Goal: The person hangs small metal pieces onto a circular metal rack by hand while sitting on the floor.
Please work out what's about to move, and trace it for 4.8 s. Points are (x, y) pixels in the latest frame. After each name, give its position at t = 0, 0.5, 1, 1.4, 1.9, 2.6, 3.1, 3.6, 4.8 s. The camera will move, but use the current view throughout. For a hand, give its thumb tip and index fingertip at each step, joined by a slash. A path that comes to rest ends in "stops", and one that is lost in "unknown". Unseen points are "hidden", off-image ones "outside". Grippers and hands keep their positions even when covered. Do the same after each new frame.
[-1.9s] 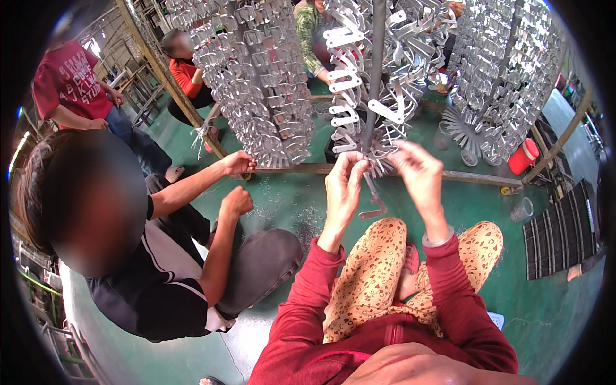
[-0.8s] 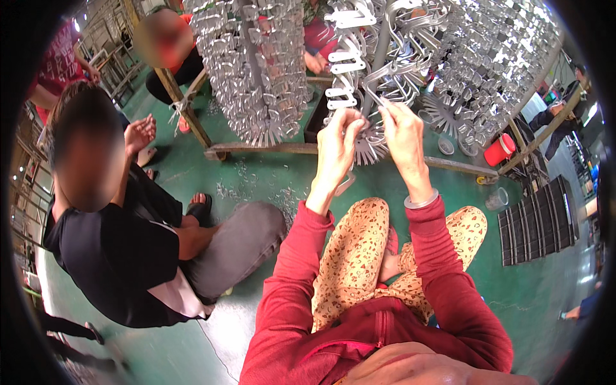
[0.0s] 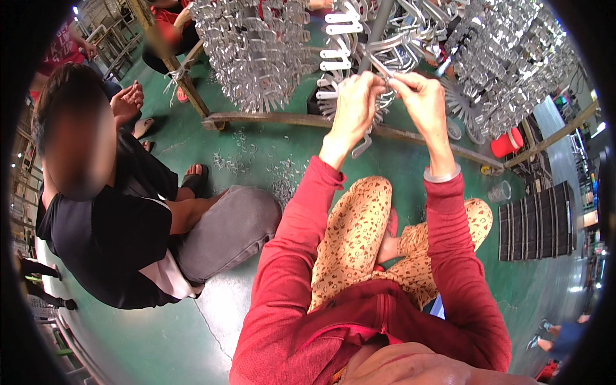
bent silver metal bracket: (375, 56) (386, 68) hidden hidden hidden hidden hidden hidden hidden
bent silver metal bracket: (364, 145) (364, 145) (368, 141) (361, 137) (363, 124) (373, 123) (368, 122) (365, 118) (354, 126)
left hand: (379, 89)/(378, 85) (387, 88)/(384, 86) (389, 89)/(387, 88) (377, 79)/(376, 76) (343, 107)/(334, 98) (302, 184)/(300, 182) (308, 190)/(306, 188) (310, 183)/(309, 181) (361, 147)/(363, 146)
right hand: (393, 83)/(393, 73) (403, 91)/(405, 84) (355, 145)/(366, 150) (361, 144)/(361, 141) (368, 126)/(367, 119) (383, 141)/(382, 132) (380, 137)/(380, 130) (377, 137)/(376, 129) (370, 145)/(370, 140)

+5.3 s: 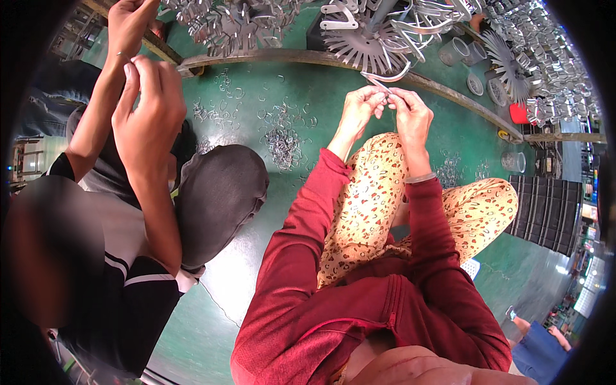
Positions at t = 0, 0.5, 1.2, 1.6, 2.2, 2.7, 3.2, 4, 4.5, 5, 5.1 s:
bent silver metal bracket: (377, 80) (395, 79) (390, 59) (394, 64) (392, 74) (394, 73) (389, 72) (391, 71) (399, 70) (390, 72) (392, 72)
left hand: (384, 95)/(387, 95) (395, 101)/(397, 102) (376, 67)/(380, 71) (373, 68)/(379, 71) (391, 91)/(394, 92) (357, 118)/(354, 118) (294, 136)/(281, 125) (299, 116)/(296, 114) (359, 109)/(361, 108) (391, 86)/(395, 85) (389, 86)/(393, 85)
right hand: (395, 96)/(393, 90) (395, 98)/(403, 100) (394, 74)/(394, 75) (395, 77)/(398, 79) (399, 85)/(397, 82) stops

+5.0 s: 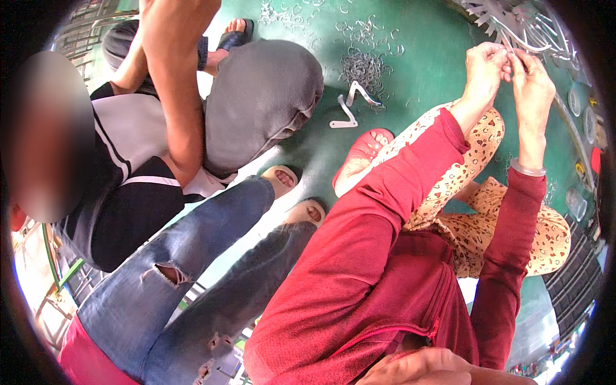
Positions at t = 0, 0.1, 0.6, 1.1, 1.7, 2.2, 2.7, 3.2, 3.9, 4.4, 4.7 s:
bent silver metal bracket: (506, 37) (508, 38) (502, 41) (498, 40) (496, 41) (504, 46) (500, 51) (509, 27) stops
left hand: (504, 52)/(507, 53) (501, 51)/(505, 52) (500, 56)/(504, 56) (497, 59)/(501, 62) (498, 57)/(502, 60) (498, 60)/(502, 62) (497, 68)/(501, 71) (481, 14)/(485, 23) (494, 28)/(497, 32) stops
right hand: (513, 53)/(515, 49) (512, 55)/(514, 50) (511, 60)/(513, 54) (509, 60)/(509, 51) (507, 63)/(508, 55) (512, 68)/(508, 64) (512, 77)/(507, 66) (514, 43)/(516, 39) (512, 45)/(517, 43) stops

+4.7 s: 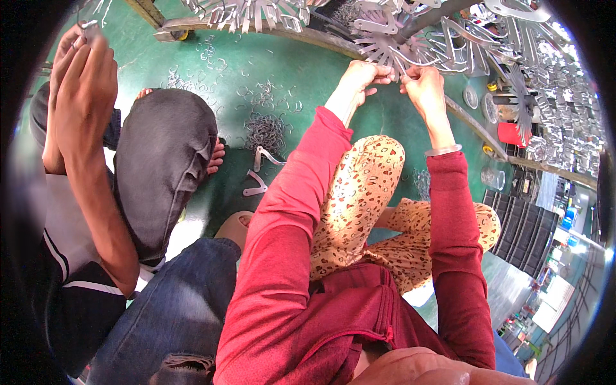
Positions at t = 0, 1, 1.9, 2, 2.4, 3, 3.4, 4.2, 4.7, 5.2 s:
circular metal hanging rack: (414, 26) (442, 23) outside outside (417, 39) stops
bent silver metal bracket: (404, 61) (417, 75) (465, 51) (471, 55) hidden hidden hidden hidden hidden hidden
bent silver metal bracket: (257, 186) (257, 186) (257, 186) (257, 186) (257, 186) (257, 186) (260, 179) (267, 198) (293, 151) (385, 132)
bent silver metal bracket: (262, 153) (262, 153) (262, 153) (262, 153) (262, 153) (262, 153) (262, 153) (282, 133) (377, 120) (440, 174)
left hand: (389, 70)/(391, 72) (382, 66)/(382, 68) (383, 71)/(383, 66) (383, 73)/(381, 67) (386, 88)/(381, 85) (251, 196)/(241, 192) (263, 170)/(252, 166) (259, 181)/(254, 180) (283, 131)/(281, 128) (366, 89)/(366, 79)
right hand: (404, 77)/(406, 76) (411, 94)/(414, 85) (453, 57)/(454, 49) (462, 68)/(460, 59) (511, 43)/(527, 31) (453, 144)/(464, 109) (283, 143)/(285, 134) (304, 136)/(303, 139) (388, 133)/(382, 122) (456, 146)/(452, 114)

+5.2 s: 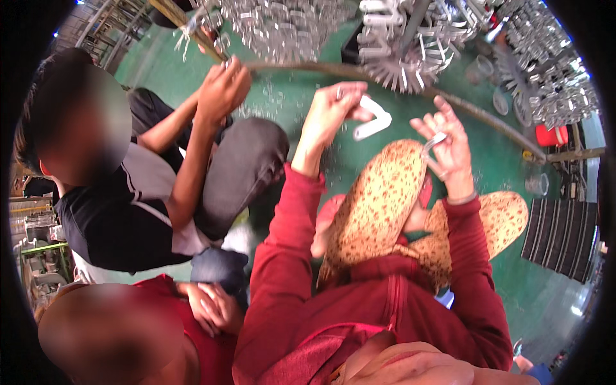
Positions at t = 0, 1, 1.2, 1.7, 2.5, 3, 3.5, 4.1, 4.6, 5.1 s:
bent silver metal bracket: (376, 118) (366, 134) (364, 136) (351, 131) (377, 142) (395, 143) (381, 94) (371, 63) (363, 67) hidden
bent silver metal bracket: (432, 146) (390, 146) (369, 130) (362, 128) (373, 129) hidden hidden (400, 55) (401, 73) hidden
bent silver metal bracket: hidden hidden hidden hidden hidden outside (428, 2) outside outside (365, 1)
small wire hook: hidden hidden hidden hidden (360, 114) (375, 96) (384, 47) (374, 12) (369, 21) (384, 25)
left hand: (359, 93)/(364, 88) (378, 145)/(367, 117) (365, 151)/(360, 123) (290, 133)/(289, 132) (360, 123)/(360, 120) (377, 105)/(377, 102) (383, 55)/(382, 54) (372, 18)/(371, 18) (367, 27)/(366, 28) (389, 33)/(385, 30)
right hand: (441, 121)/(434, 99) (384, 130)/(377, 131) (379, 122)/(374, 127) (378, 119)/(371, 121) (376, 123)/(373, 121) (386, 113)/(382, 100) (423, 25)/(421, 10) (412, 2)/outside (410, 8)/(400, 4) (397, 25)/(391, 19)

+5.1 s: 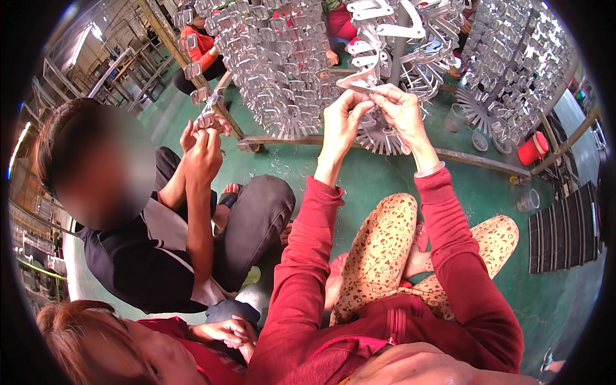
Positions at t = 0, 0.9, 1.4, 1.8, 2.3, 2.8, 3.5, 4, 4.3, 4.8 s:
circular metal hanging rack: (397, 69) (397, 69) (397, 69) (397, 69) (397, 69) (397, 69) (397, 69) (397, 69) (397, 69) (424, 12)
bent silver metal bracket: (350, 84) (378, 94) (367, 82) (366, 76) (374, 80) (384, 82) (388, 87) (376, 90) (374, 87) (358, 80)
left hand: (370, 105)/(368, 103) (384, 112)/(379, 111) (379, 103)/(374, 98) (381, 101)/(378, 97) (397, 105)/(394, 101) (403, 106)/(399, 102) (402, 108)/(398, 104) (375, 111)/(359, 102) outside outside
right hand: (375, 98)/(371, 93) (396, 110)/(394, 95) (385, 85)/(394, 77) (390, 87)/(391, 89) (400, 92)/(399, 91) (409, 95)/(408, 92) (409, 101)/(410, 96) (402, 98)/(399, 93) (394, 94)/(390, 88) (368, 86)/(366, 81)

